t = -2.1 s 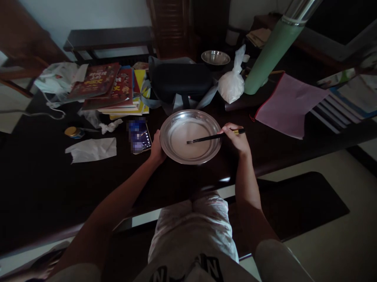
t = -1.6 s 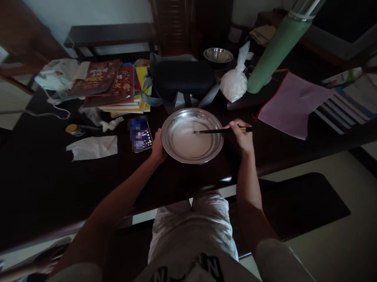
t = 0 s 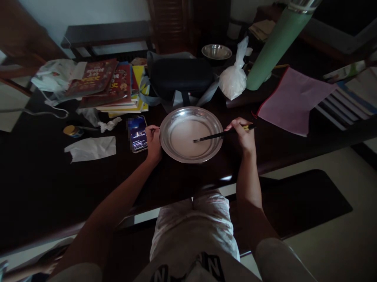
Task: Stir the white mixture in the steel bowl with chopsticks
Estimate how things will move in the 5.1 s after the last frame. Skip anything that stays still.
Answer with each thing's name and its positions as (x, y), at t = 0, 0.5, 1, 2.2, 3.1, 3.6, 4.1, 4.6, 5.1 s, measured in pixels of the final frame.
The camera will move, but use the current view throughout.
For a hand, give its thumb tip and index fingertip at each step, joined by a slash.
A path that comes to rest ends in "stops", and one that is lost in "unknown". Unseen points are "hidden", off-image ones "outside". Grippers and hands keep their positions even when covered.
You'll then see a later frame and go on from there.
right hand: (230, 119)/(226, 129) (225, 122)/(223, 131) (229, 120)/(225, 130) (226, 121)/(223, 130) (226, 122)/(222, 131) (225, 122)/(223, 130) (229, 120)/(225, 129) (223, 124)/(221, 131) (230, 118)/(226, 128)

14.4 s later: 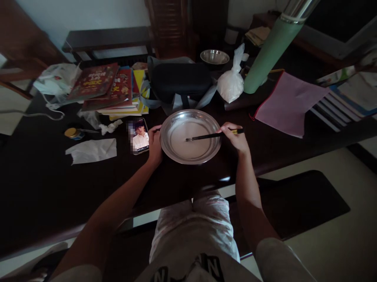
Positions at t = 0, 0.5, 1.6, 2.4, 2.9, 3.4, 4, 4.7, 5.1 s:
black chopsticks with gold bands: (215, 135) (221, 133) (222, 136) (216, 137) (219, 133) (218, 137) (223, 135) stops
right hand: (222, 127)/(219, 134) (227, 122)/(223, 131) (227, 122)/(223, 132) (223, 126)/(220, 134) (226, 124)/(222, 132) (224, 126)/(221, 135) (228, 122)/(224, 131) stops

